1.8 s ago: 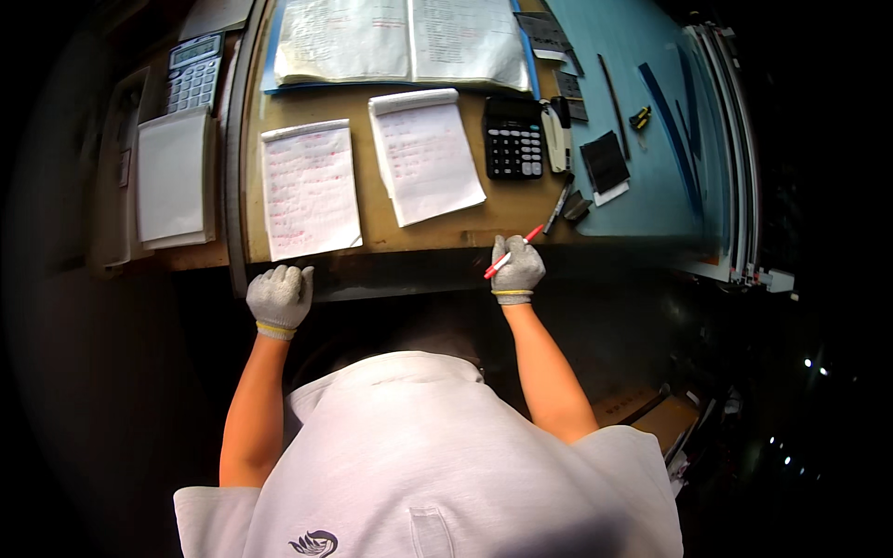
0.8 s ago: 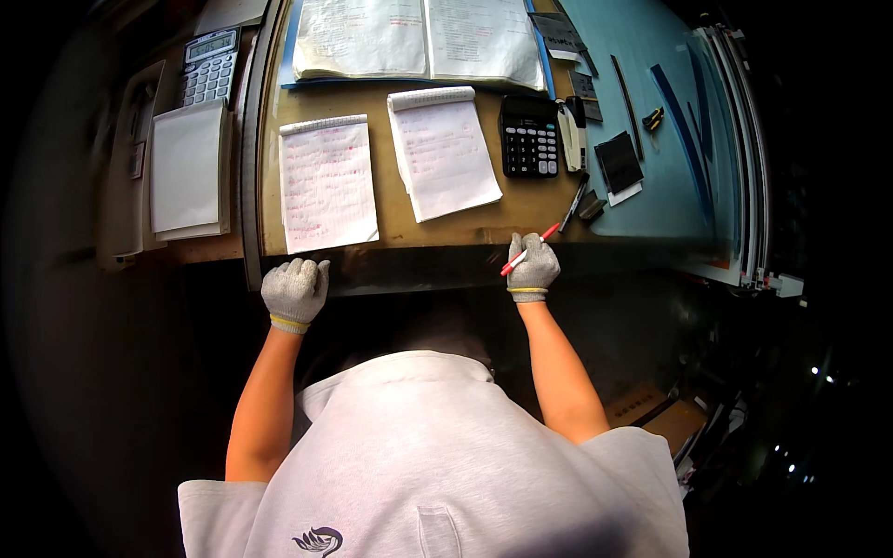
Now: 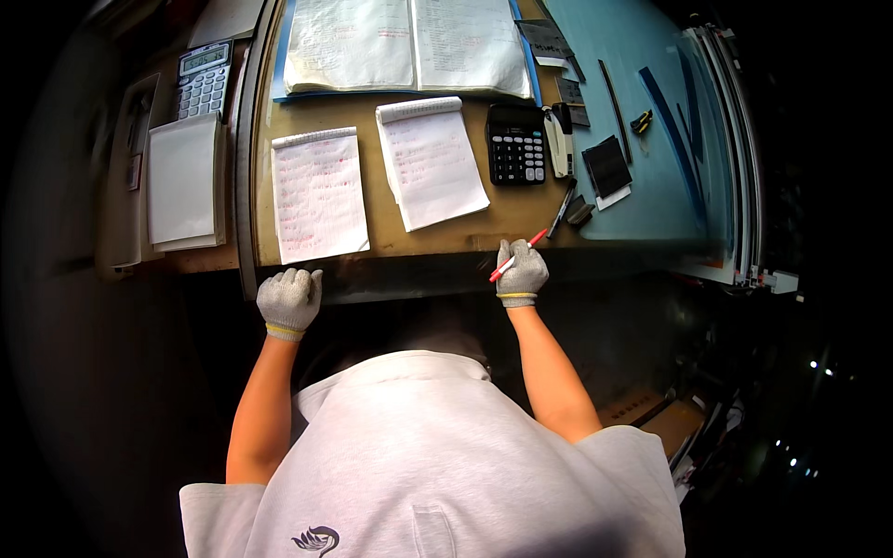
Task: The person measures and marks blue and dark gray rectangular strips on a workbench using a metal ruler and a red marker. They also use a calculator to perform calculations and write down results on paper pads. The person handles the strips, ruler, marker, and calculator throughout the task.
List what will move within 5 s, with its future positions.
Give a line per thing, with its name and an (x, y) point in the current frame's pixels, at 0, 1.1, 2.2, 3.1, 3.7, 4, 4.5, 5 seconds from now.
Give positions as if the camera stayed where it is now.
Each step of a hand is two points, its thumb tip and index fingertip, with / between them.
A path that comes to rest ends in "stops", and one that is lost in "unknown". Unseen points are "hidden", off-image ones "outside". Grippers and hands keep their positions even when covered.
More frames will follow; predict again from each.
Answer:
red and white marker: (518, 255) (514, 251) (657, 255) (662, 236) (706, 245) (706, 238) (699, 219) (688, 197)
left hand: (317, 269)/(304, 288) (312, 259)/(301, 280) (561, 119)/(545, 84) (616, 169)/(626, 144) (647, 210)/(652, 191) stops
right hand: (502, 242)/(512, 253) (485, 238)/(496, 245) (633, 249)/(642, 252) (637, 236)/(644, 236) (687, 241)/(697, 238) (687, 232)/(697, 228) (680, 217)/(686, 211) (683, 199)/(686, 191)

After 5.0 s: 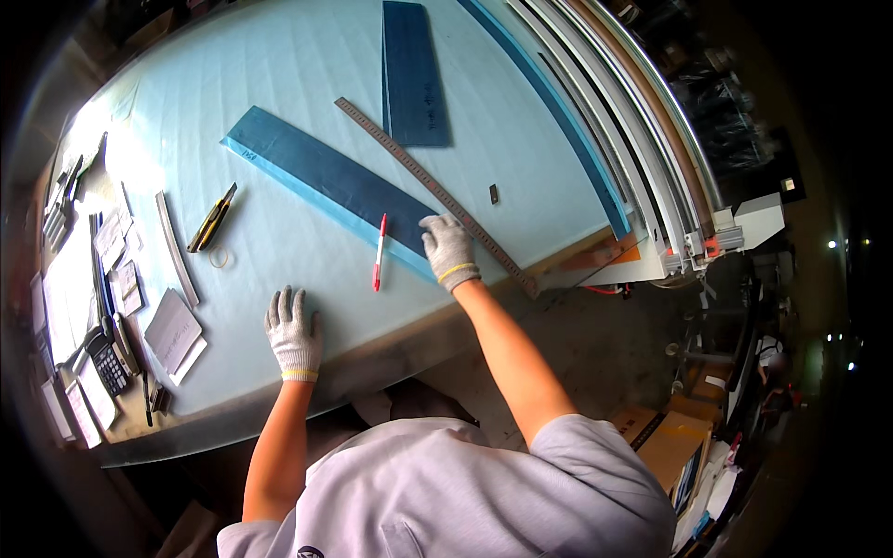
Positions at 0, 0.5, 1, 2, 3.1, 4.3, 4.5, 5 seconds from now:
red and white marker: (380, 252) (380, 252) (380, 252) (376, 243) (535, 354) (548, 370) (547, 384) (529, 360)
long metal ruler: (441, 193) (441, 193) (441, 193) (441, 193) (441, 193) (501, 247) (535, 248) (473, 246)
wide blue strip with light edge: (339, 191) (339, 191) (339, 191) (339, 191) (354, 223) (398, 308) (409, 302) (326, 258)
left hand: (312, 316)/(299, 291) (308, 322)/(296, 295) (307, 330)/(294, 303) (311, 320)/(298, 293) (380, 274)/(374, 253) (426, 325)/(436, 298) (434, 299)/(432, 264) (343, 244)/(315, 220)
right hand: (424, 236)/(422, 221) (430, 168)/(434, 159) (418, 117)/(426, 107) (407, 231)/(402, 221) (529, 328)/(527, 329) (545, 357)/(549, 346) (535, 369)/(545, 355) (527, 341)/(527, 328)

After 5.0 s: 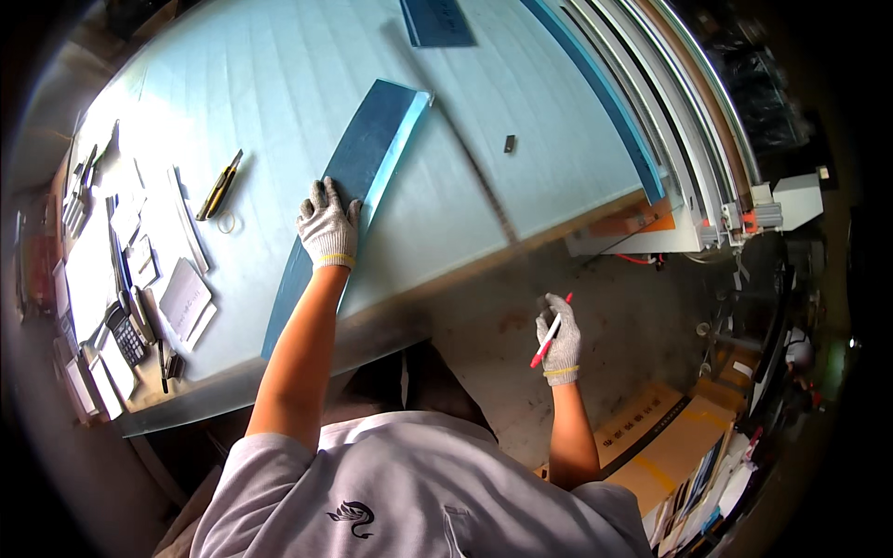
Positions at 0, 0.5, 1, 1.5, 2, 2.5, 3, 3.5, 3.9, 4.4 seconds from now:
red and white marker: (551, 331) (562, 264) (569, 259) (569, 259) (566, 260) (576, 276) (678, 274) (663, 253) (650, 236) (652, 227)
long metal ruler: (492, 204) (435, 202) (443, 199) (444, 200) (441, 200) (495, 148) (673, 172) (613, 176) (582, 197) (588, 196)
wide blue strip with light edge: (335, 216) (318, 221) (320, 217) (320, 217) (322, 215) (306, 200) stops
long narrow blue strip: (603, 81) (603, 81) (603, 81) (603, 81) (603, 81) (603, 81) (603, 81) (559, 111) (546, 119) (544, 135)
left hand: (356, 203)/(327, 179) (335, 220)/(315, 193) (335, 219)/(316, 193) (335, 218)/(316, 192) (332, 218)/(314, 192) (297, 204)/(282, 185) (633, 211)/(634, 181) (556, 271)/(554, 242) (531, 277)/(529, 246) (530, 277)/(530, 246)
right hand: (551, 309)/(551, 295) (549, 264)/(552, 242) (562, 260)/(561, 237) (559, 261)/(560, 238) (554, 261)/(557, 239) (578, 253)/(577, 254) (670, 260)/(683, 246) (652, 248)/(657, 227) (644, 232)/(641, 217) (649, 226)/(644, 209)

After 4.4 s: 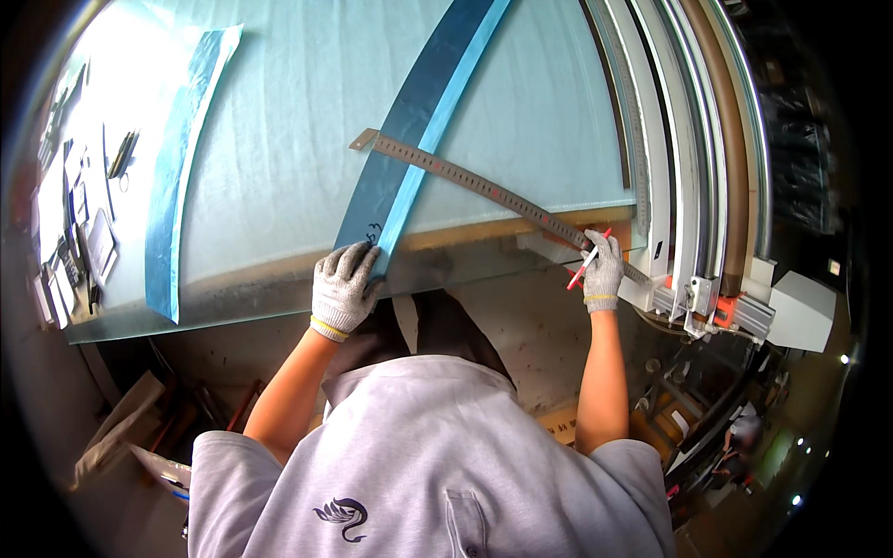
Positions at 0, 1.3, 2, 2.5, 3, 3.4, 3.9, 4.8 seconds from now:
red and white marker: (589, 259) (575, 273) (290, 305) (296, 283) (291, 282) (291, 283) (283, 296) (322, 298)
long metal ruler: (502, 197) (476, 188) (193, 256) (207, 238) (204, 242) (203, 243) (190, 274) (247, 218)
wide blue strip with light edge: (176, 170) (176, 170) (178, 196) (174, 204) (172, 191) stops
long narrow blue strip: (421, 112) (437, 79) (424, 50) stops
left hand: (376, 281)/(376, 248) (381, 282)/(380, 246) (179, 312)/(166, 288) (180, 312)/(169, 290) (181, 312)/(170, 290) (181, 312)/(169, 290) (175, 308)/(163, 286) (193, 315)/(188, 315)
right hand: (587, 256)/(585, 234) (574, 267)/(578, 242) (359, 284)/(346, 261) (366, 266)/(355, 243) (362, 266)/(350, 244) (360, 267)/(350, 244) (343, 270)/(334, 254) (366, 230)/(361, 218)

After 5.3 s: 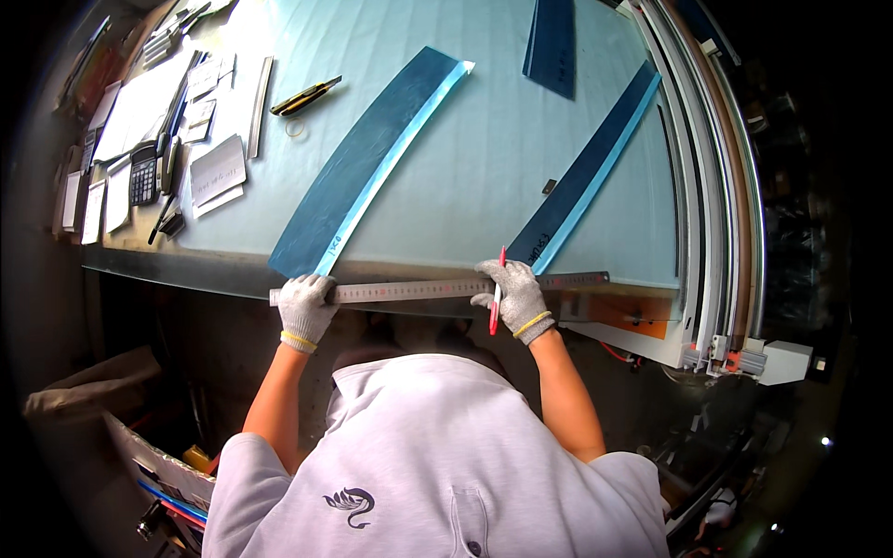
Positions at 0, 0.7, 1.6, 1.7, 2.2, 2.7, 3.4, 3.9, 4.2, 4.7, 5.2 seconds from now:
red and white marker: (498, 292) (522, 286) (595, 224) (606, 214) (606, 214) (619, 237) (513, 249) (536, 234) (521, 242) (516, 249) (527, 239)
long metal ruler: (444, 289) (488, 245) (606, 213) stops
wide blue strip with light edge: (366, 158) (367, 155) (370, 227) (372, 229) (380, 233) (388, 230) stops
left hand: (332, 293)/(330, 289) (332, 265)/(320, 229) (254, 268)/(261, 243) (255, 266)/(263, 240) (263, 266)/(275, 234) (278, 256)/(286, 224) (295, 246)/(290, 220) stops
right hand: (475, 297)/(483, 267) (507, 287)/(518, 271) (587, 243)/(605, 222) (567, 242)/(581, 222) (595, 240)/(601, 226) (613, 239)/(615, 235) (494, 255)/(505, 236) (512, 242)/(525, 226) (504, 245)/(512, 231) (500, 253)/(504, 240) (511, 244)/(519, 229)

